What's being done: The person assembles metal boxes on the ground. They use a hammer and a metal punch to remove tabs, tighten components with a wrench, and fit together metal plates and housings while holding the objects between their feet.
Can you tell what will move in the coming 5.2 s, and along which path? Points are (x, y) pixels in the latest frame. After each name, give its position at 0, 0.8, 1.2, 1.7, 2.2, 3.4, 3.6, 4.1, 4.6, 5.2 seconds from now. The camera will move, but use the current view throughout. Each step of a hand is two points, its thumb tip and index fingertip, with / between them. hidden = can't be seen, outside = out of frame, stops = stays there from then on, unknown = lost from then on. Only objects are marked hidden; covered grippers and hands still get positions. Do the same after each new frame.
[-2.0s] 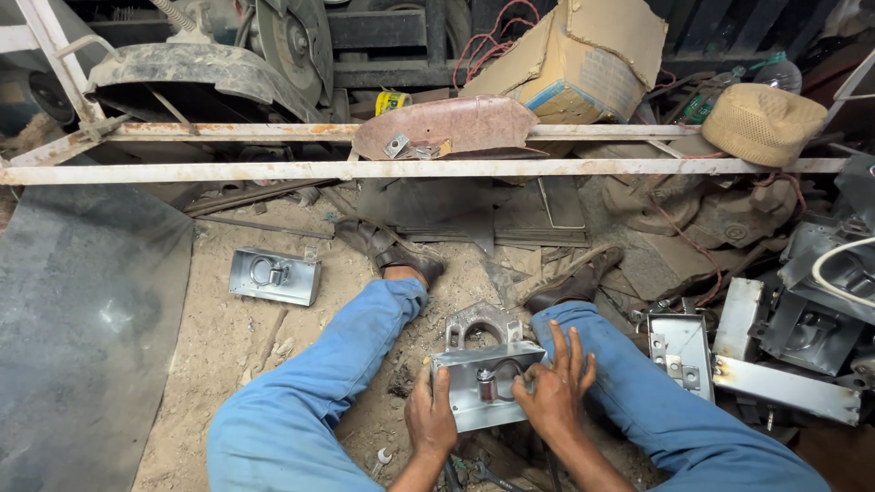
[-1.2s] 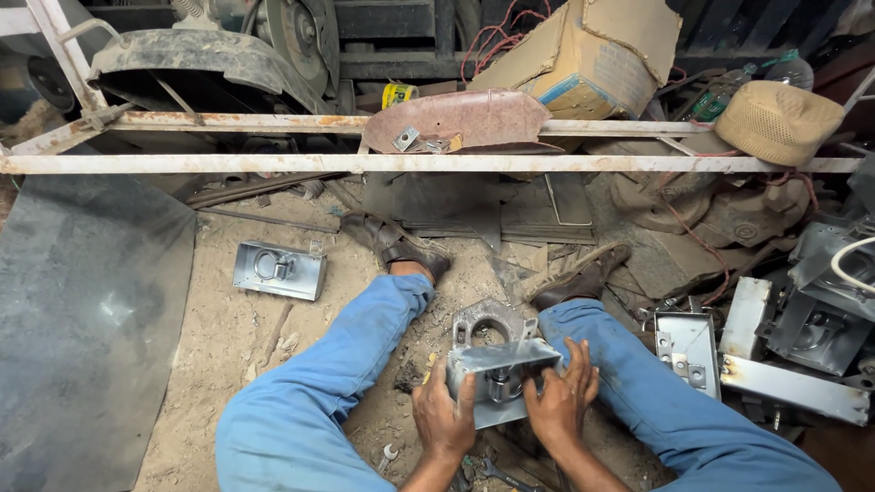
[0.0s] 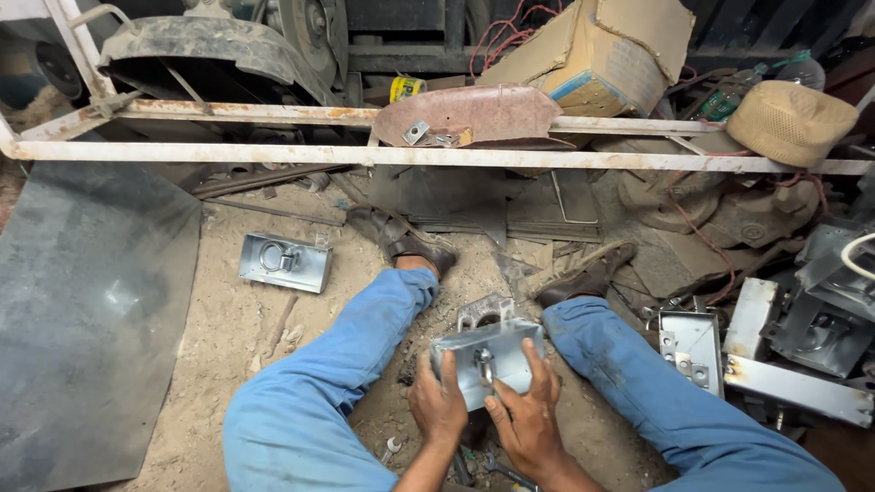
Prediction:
steel latch box with ring handle: (488, 364) (491, 369) (480, 354) (518, 343) (512, 345) (514, 350) (513, 346) (514, 347) (519, 343) (491, 333)
ball-peen hammer: hidden hidden (550, 422) (555, 413) (598, 377) (583, 372) (601, 356) (576, 389) (583, 373) (588, 368)
left hand: (446, 354)/(443, 359) (445, 357)/(440, 357) (444, 341)/(421, 323) (545, 357)/(531, 311) (514, 350)/(516, 318) (514, 357)/(516, 326) (512, 357)/(513, 323) (520, 348)/(517, 321) (526, 371)/(553, 320) (517, 293)/(484, 279)
right hand: (489, 401)/(493, 383) (483, 399)/(488, 389) (572, 343)/(579, 342) (532, 397)/(538, 408) (603, 401)/(589, 373) (596, 391)/(594, 367) (601, 386)/(593, 364) (592, 415)/(590, 394) (588, 396)/(584, 378) (589, 394)/(583, 379)

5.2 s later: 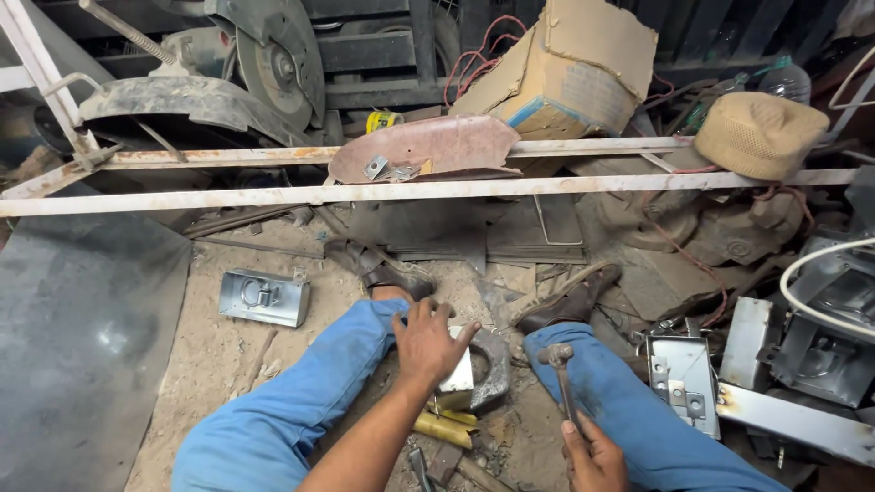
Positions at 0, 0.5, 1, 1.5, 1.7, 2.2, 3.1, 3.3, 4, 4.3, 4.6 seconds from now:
steel latch box with ring handle: (451, 369) (457, 355) (459, 355) (459, 355) (459, 354) (460, 356) (452, 372) (469, 358) (478, 367) (470, 376) (471, 366)
ball-peen hammer: (569, 400) (529, 407) (531, 394) (536, 409) (512, 412) (528, 403) (560, 392) (562, 390) (553, 391) (555, 399) (560, 390)
left hand: (476, 326)/(446, 312) (452, 307)/(444, 313) (440, 307)/(431, 308) (435, 305)/(426, 302) (435, 306)/(427, 302) (449, 311)/(434, 306) (412, 381)/(414, 379) (447, 373)/(430, 358) (480, 323)/(486, 304) (477, 318)/(478, 321) (456, 315)/(454, 317)
right hand: (566, 429)/(564, 412) (538, 435)/(539, 405) (535, 433)/(533, 393) (539, 439)/(536, 408) (524, 448)/(516, 408) (531, 431)/(536, 390) (545, 417)/(561, 389) (549, 412)/(565, 386) (545, 419)/(558, 396) (547, 422)/(562, 404) (552, 413)/(563, 392)

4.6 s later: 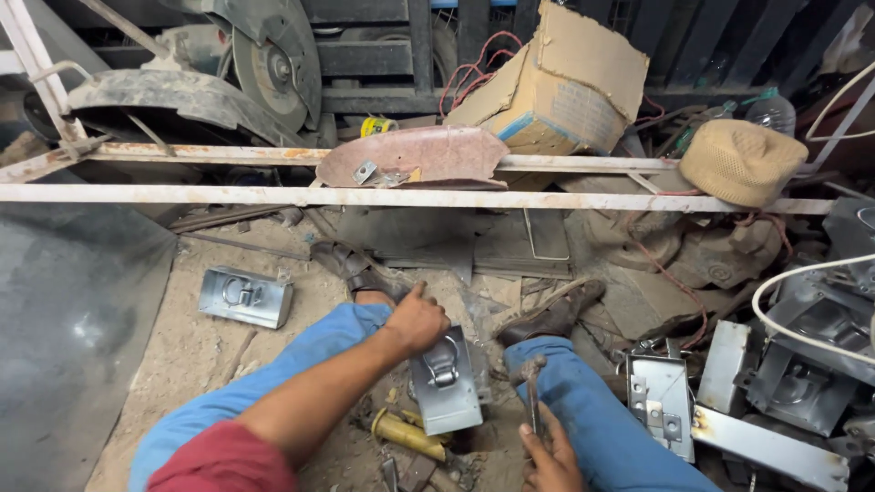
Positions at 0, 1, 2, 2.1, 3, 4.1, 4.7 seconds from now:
steel latch box with ring handle: (444, 380) (428, 367) (421, 378) (426, 397) (441, 371) (440, 380) (441, 379)
ball-peen hammer: (533, 409) (535, 435) (493, 387) (502, 398) (495, 403) (465, 420) (474, 424)
left hand: (433, 327)/(431, 329) (433, 381)/(442, 343) (430, 365)/(444, 336) (427, 372)/(440, 344) (442, 378)/(453, 342) stops
right hand: (523, 432)/(536, 411) (530, 456)/(546, 426) (512, 421)/(524, 385) (515, 420)/(526, 383) (527, 442)/(532, 408) (510, 457)/(507, 422) (516, 458)/(514, 424)

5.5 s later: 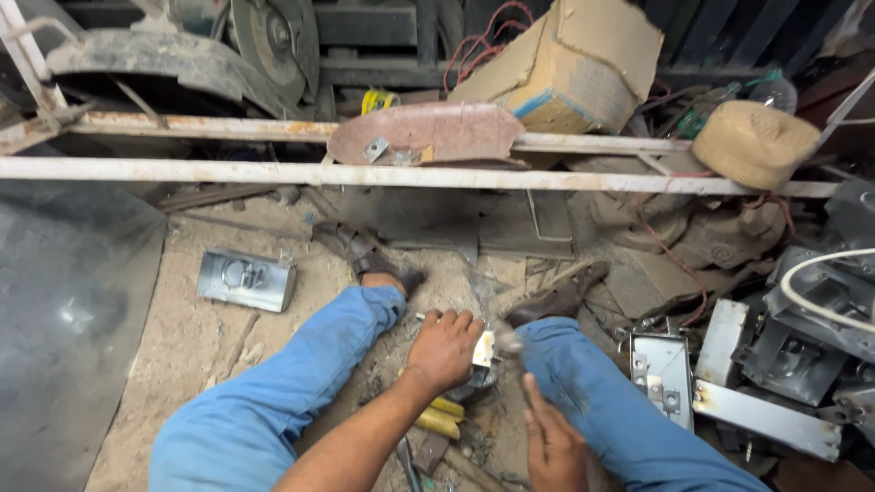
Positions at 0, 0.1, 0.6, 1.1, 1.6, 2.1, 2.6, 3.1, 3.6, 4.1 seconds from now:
steel latch box with ring handle: (466, 355) (467, 353) (467, 353) (449, 345) (455, 357) (455, 356) (461, 359) (459, 352) (458, 356) (458, 361)
ball-peen hammer: (526, 383) (530, 378) (547, 386) (523, 439) (510, 444) (510, 444) (510, 444) (510, 444) (510, 444) (503, 448)
left hand: (463, 353)/(473, 330) (463, 351)/(473, 329) (465, 357)/(478, 326) (446, 377)/(445, 316) (440, 399)/(435, 340) (439, 394)/(434, 341) (455, 409)/(444, 348) (459, 415)/(449, 350) (444, 393)/(427, 337) (440, 380)/(440, 350)
right hand: (533, 413)/(536, 379) (531, 411)/(533, 376) (536, 411)/(558, 379) (493, 450)/(520, 405) (556, 394)/(624, 384) (485, 423)/(506, 374) (590, 380)/(683, 382) (539, 387)/(550, 364) (512, 412)/(525, 385) (491, 462)/(508, 429)

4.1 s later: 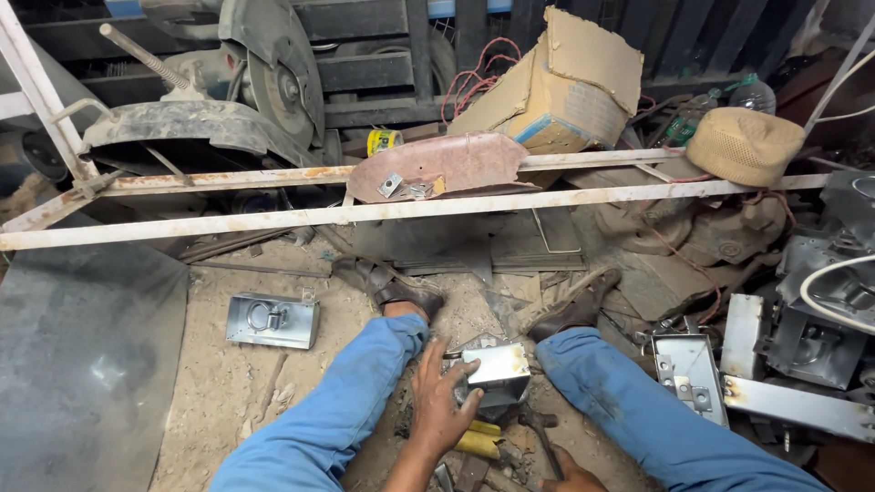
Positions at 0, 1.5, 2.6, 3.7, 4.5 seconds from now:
steel latch box with ring handle: (494, 374) (496, 375) (497, 371) (474, 392) (515, 394)
ball-peen hammer: (550, 455) (484, 419) (472, 413) (549, 467) (574, 482)
left hand: (478, 395)/(475, 365) (484, 398)/(462, 347) (485, 398)/(465, 351) (470, 390)/(435, 356) (463, 389)/(463, 390)
right hand: (533, 475)/(544, 440) (541, 461)/(520, 409) (519, 437)/(511, 391) (547, 474)/(557, 448) (565, 425)/(568, 400)

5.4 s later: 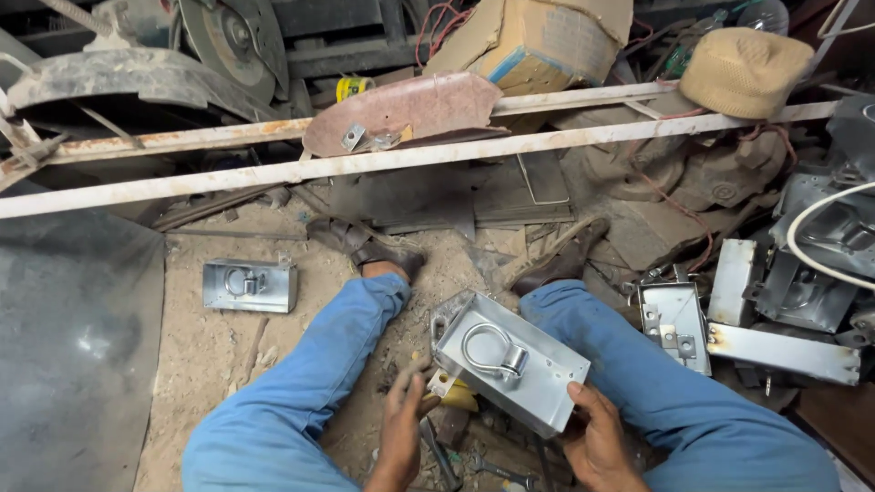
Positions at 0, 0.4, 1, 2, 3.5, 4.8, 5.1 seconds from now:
steel latch box with ring handle: (510, 364) (505, 375) (495, 401) (442, 364) (470, 370) (500, 403) (520, 398)
left hand: (416, 375)/(429, 361) (402, 372)/(443, 344) (477, 428)/(473, 382) (463, 412)/(415, 343) (473, 423)/(423, 355) (477, 413)/(488, 397) (441, 367)/(454, 363)
right hand: (578, 387)/(561, 375) (570, 395)/(546, 387) (550, 420)/(527, 416) (538, 397)/(518, 401) (515, 427)/(526, 372) (518, 408)/(522, 371) (556, 376)/(517, 379)

